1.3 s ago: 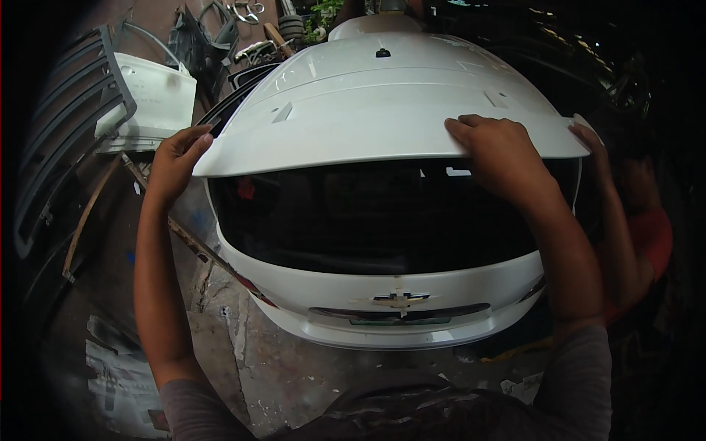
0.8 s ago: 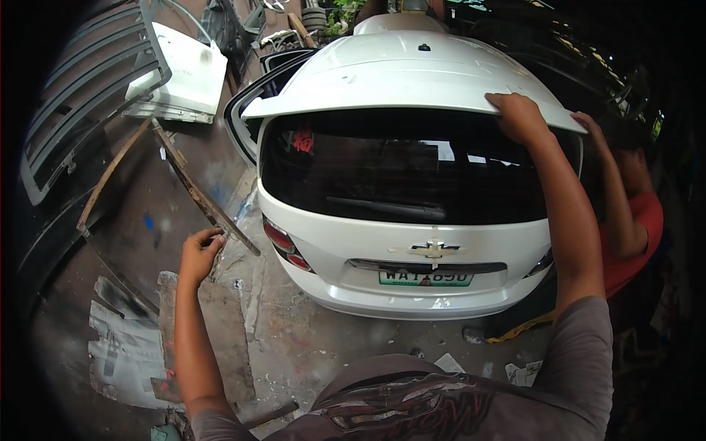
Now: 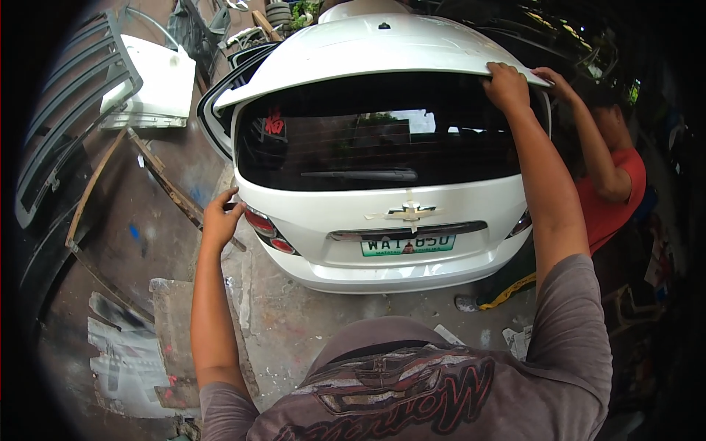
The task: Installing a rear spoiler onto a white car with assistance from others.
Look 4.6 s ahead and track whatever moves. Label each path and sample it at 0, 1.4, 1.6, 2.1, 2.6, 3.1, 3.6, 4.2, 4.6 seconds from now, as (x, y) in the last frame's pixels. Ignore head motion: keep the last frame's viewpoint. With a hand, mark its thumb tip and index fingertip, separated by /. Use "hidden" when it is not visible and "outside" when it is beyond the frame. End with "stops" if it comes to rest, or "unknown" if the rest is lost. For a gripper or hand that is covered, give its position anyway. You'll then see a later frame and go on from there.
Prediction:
white rear spoiler: (381, 60) (394, 56) (392, 56) (392, 54) (395, 56) (394, 55) (396, 60) (384, 55) (403, 62)
left hand: (243, 206)/(236, 190) (256, 92)/(260, 75) (256, 94)/(259, 76) (260, 91)/(262, 75) (258, 88)/(259, 74) (263, 85)/(265, 72) (267, 85)/(268, 75) (261, 88)/(268, 73) (266, 102)/(269, 78)
right hand: (482, 81)/(489, 70) (537, 80)/(533, 72) (536, 81)/(533, 70) (538, 78)/(535, 70) (535, 78)/(534, 69) (540, 77)/(535, 68) (539, 82)/(535, 70) (509, 77)/(509, 59) (524, 87)/(506, 67)

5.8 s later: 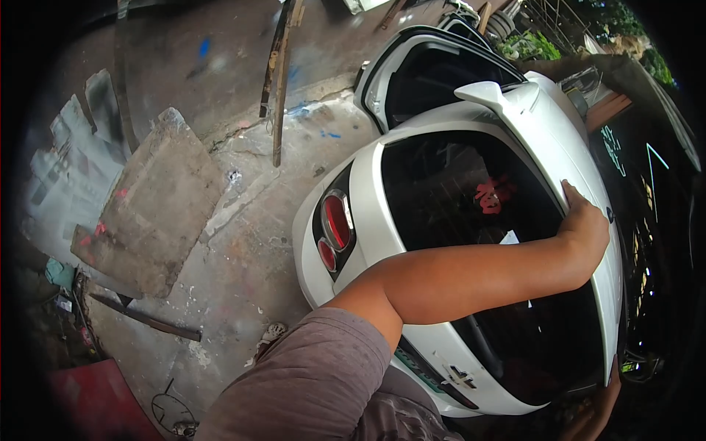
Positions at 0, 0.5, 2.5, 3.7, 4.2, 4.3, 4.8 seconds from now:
white rear spoiler: (585, 220) (592, 277) (602, 312) (585, 291) (586, 290) (591, 293) (588, 286)
left hand: (571, 252)/(579, 228) (571, 318)/(592, 300) (585, 360)/(601, 344) (565, 194)/(558, 180) (572, 190)/(563, 173) (570, 191)/(561, 174) (553, 156)/(545, 149)
right hand: (606, 367)/(613, 353) (595, 375)/(607, 347) (613, 337)/(611, 329) (608, 344)/(612, 329) (608, 339)/(612, 328) (609, 342)/(612, 330) (607, 332)/(606, 326)

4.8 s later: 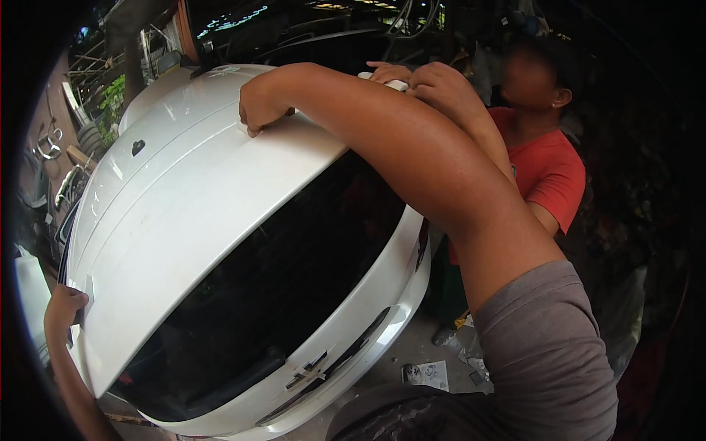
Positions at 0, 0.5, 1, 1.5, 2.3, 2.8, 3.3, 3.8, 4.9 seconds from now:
white rear spoiler: (182, 204) (180, 207) (178, 212) (175, 217) (175, 224) (176, 223) (173, 222) (173, 225) (88, 42)
left hand: (80, 300)/(81, 308) (82, 301)/(83, 307) (88, 301)/(85, 303) (89, 302)/(85, 305) (91, 297)/(88, 301) (90, 297)/(87, 301) (90, 300)/(84, 282) (90, 298)/(84, 278) (47, 244)/(52, 236)
right hand: (255, 133)/(255, 128) (256, 135)/(253, 128) (259, 127)/(266, 114) (258, 125)/(274, 109) (260, 125)/(271, 112) (259, 122)/(272, 113) (251, 127)/(264, 110) (234, 113)/(240, 100) (327, 308)/(327, 297)

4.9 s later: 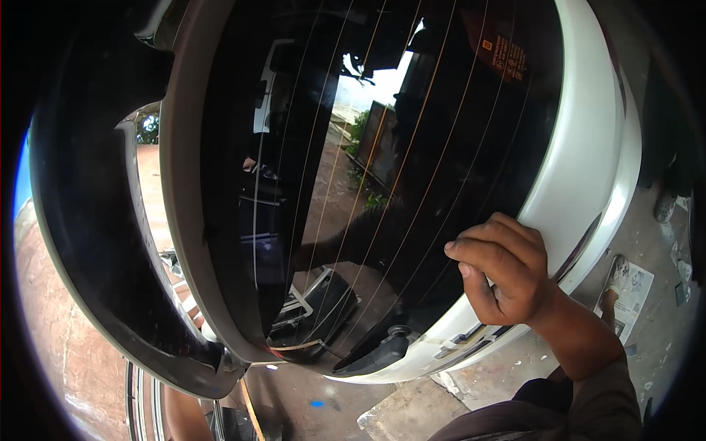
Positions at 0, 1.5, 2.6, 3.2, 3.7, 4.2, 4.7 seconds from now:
white rear spoiler: (83, 193) (257, 192) (261, 193) (268, 188) (269, 188) stops
left hand: (167, 296)/(172, 285) (219, 311)/(216, 296) (222, 312)/(220, 295) (223, 313)/(218, 297) stops
right hand: (467, 260)/(455, 247) (481, 237)/(474, 222) (490, 249)/(476, 230) (490, 252)/(474, 238) (487, 253)/(470, 240) stops

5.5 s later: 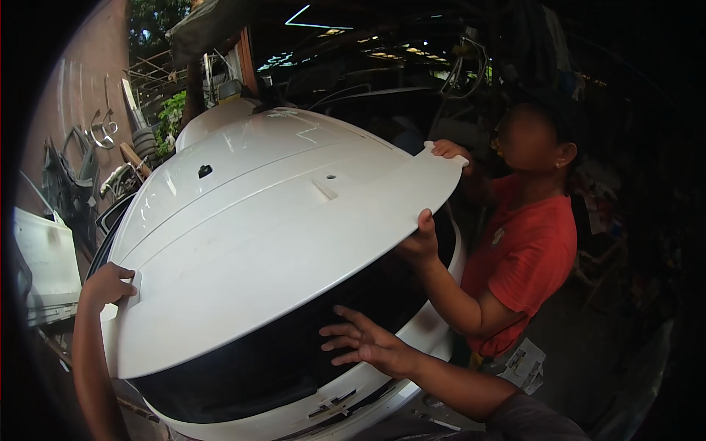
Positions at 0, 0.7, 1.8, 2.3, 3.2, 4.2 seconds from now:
white rear spoiler: (249, 248) (250, 270) (246, 252) (254, 253) (243, 171) (250, 174)
left hand: (132, 295)/(129, 275) (123, 306)/(105, 277) (138, 296)/(129, 287) (194, 399)/(163, 308) (153, 341)/(150, 332) (159, 341)/(152, 337)
right hand: (359, 345)/(334, 313) (344, 269)/(318, 266) (338, 261)/(312, 261) (336, 259)/(307, 259) (343, 251)/(332, 223) (338, 225)/(341, 184)

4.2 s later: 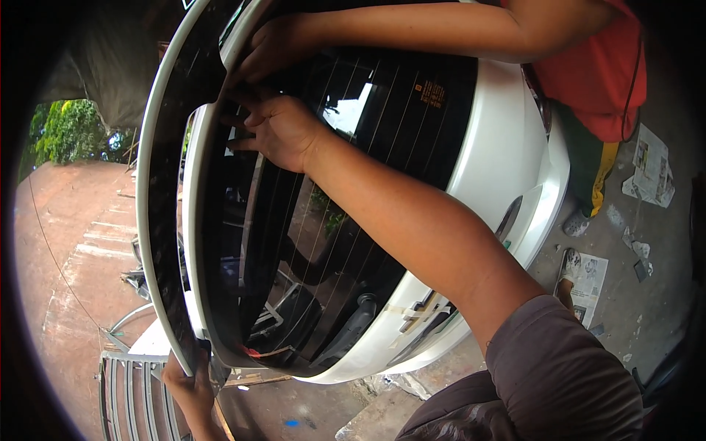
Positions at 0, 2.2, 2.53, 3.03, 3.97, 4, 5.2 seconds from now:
white rear spoiler: (163, 165) (196, 175) (194, 180) (193, 213) (199, 221) (198, 222) (179, 186)
left hand: (200, 353)/(196, 352) (204, 360)/(180, 320) (203, 361)/(178, 323) (215, 359)/(183, 318) (225, 355)/(188, 312) (226, 354)/(189, 312) (199, 355)/(172, 323)
right hand: (245, 119)/(229, 76) (261, 107)/(234, 85) (259, 109)/(231, 89) (283, 104)/(255, 99) (297, 85)/(277, 90) (296, 86)/(277, 90) (268, 112)/(240, 108)

